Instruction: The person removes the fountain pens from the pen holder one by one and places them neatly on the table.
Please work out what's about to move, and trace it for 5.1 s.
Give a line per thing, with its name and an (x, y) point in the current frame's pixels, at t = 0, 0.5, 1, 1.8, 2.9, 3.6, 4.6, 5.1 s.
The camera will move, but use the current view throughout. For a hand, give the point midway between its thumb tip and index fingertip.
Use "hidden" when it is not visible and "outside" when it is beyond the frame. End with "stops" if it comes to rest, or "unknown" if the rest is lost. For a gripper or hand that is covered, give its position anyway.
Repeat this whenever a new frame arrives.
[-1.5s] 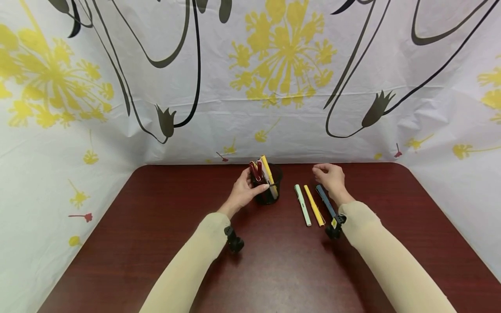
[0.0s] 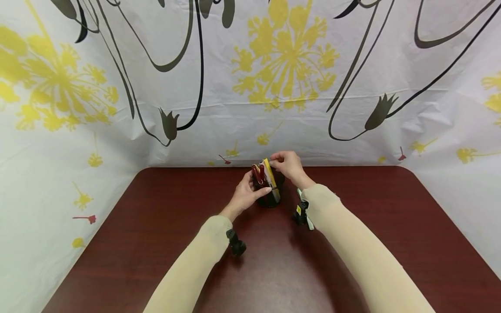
yellow fountain pen: (271, 175) (271, 175) (271, 175) (273, 173) (290, 158) (326, 171) (346, 193) (349, 201)
right hand: (275, 161) (272, 161) (271, 162) (276, 159) (302, 139) (336, 151) (349, 172) (349, 182)

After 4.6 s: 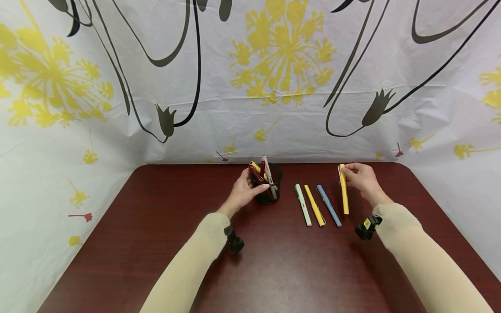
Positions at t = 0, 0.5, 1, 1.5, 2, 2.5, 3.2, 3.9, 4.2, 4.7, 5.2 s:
yellow fountain pen: (344, 189) (347, 195) (347, 200) (347, 201) (346, 203) (346, 201) (346, 202) (342, 200) stops
right hand: (347, 168) (346, 178) (346, 182) (344, 185) (343, 187) (342, 187) (343, 186) (345, 186) (342, 176) (307, 158) (280, 158)

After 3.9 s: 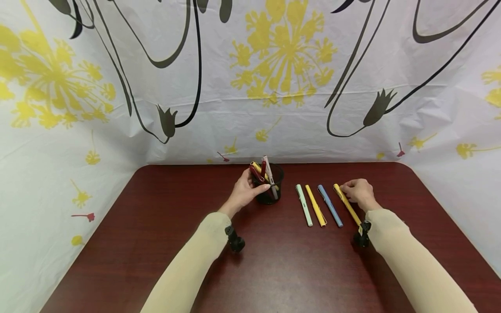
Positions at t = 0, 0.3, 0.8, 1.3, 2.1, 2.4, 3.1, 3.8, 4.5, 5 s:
pale pink fountain pen: (270, 176) (270, 176) (270, 176) (270, 176) (269, 176) (269, 176) (270, 175) (270, 174) (275, 163) (283, 153)
right hand: (346, 187) (343, 176) (308, 158) (281, 158) (271, 159) (270, 160) (270, 161) (273, 160) (284, 148) (297, 139)

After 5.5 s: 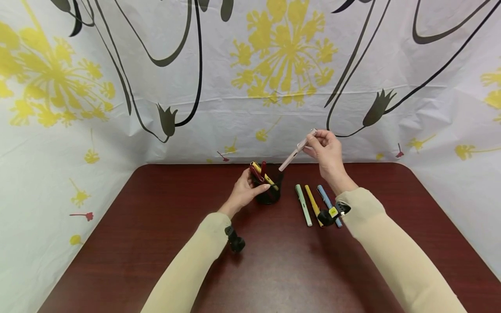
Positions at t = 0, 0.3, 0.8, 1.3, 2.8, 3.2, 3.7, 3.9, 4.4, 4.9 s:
pale pink fountain pen: (297, 150) (313, 153) (339, 166) (353, 182) (362, 202) stops
right hand: (315, 135) (331, 137) (352, 149) (359, 161) (358, 184) (357, 187) stops

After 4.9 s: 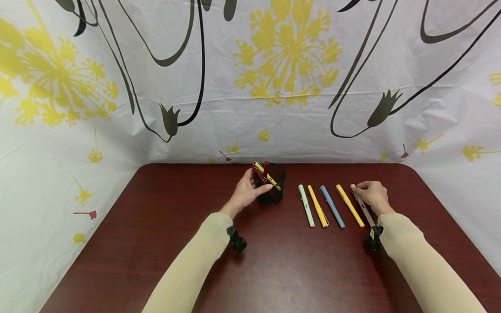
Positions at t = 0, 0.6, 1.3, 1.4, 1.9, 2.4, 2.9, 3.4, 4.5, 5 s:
dark red fountain pen: (266, 169) (266, 169) (266, 169) (266, 169) (266, 169) (266, 169) (266, 167) (265, 167) (269, 167) (278, 162)
right hand: (359, 189) (362, 173) (309, 157) (300, 158) (280, 160) (274, 163) (271, 165) (269, 165) (277, 156) (290, 150)

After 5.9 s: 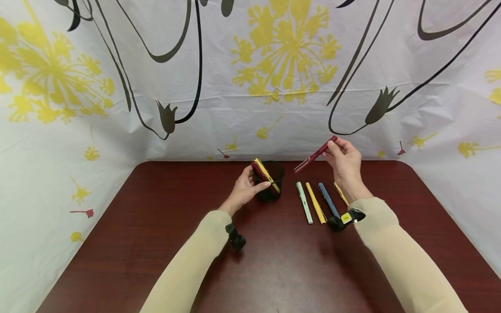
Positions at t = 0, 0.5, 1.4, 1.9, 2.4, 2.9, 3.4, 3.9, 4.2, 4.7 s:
dark red fountain pen: (315, 155) (356, 171) (375, 196) (373, 201) (373, 202) (373, 202) (373, 202) (371, 197) (369, 192) (369, 192)
right hand: (335, 141) (371, 156) (376, 177) (371, 183) (371, 184) (370, 185) (372, 184) (353, 162) (318, 153) (279, 153)

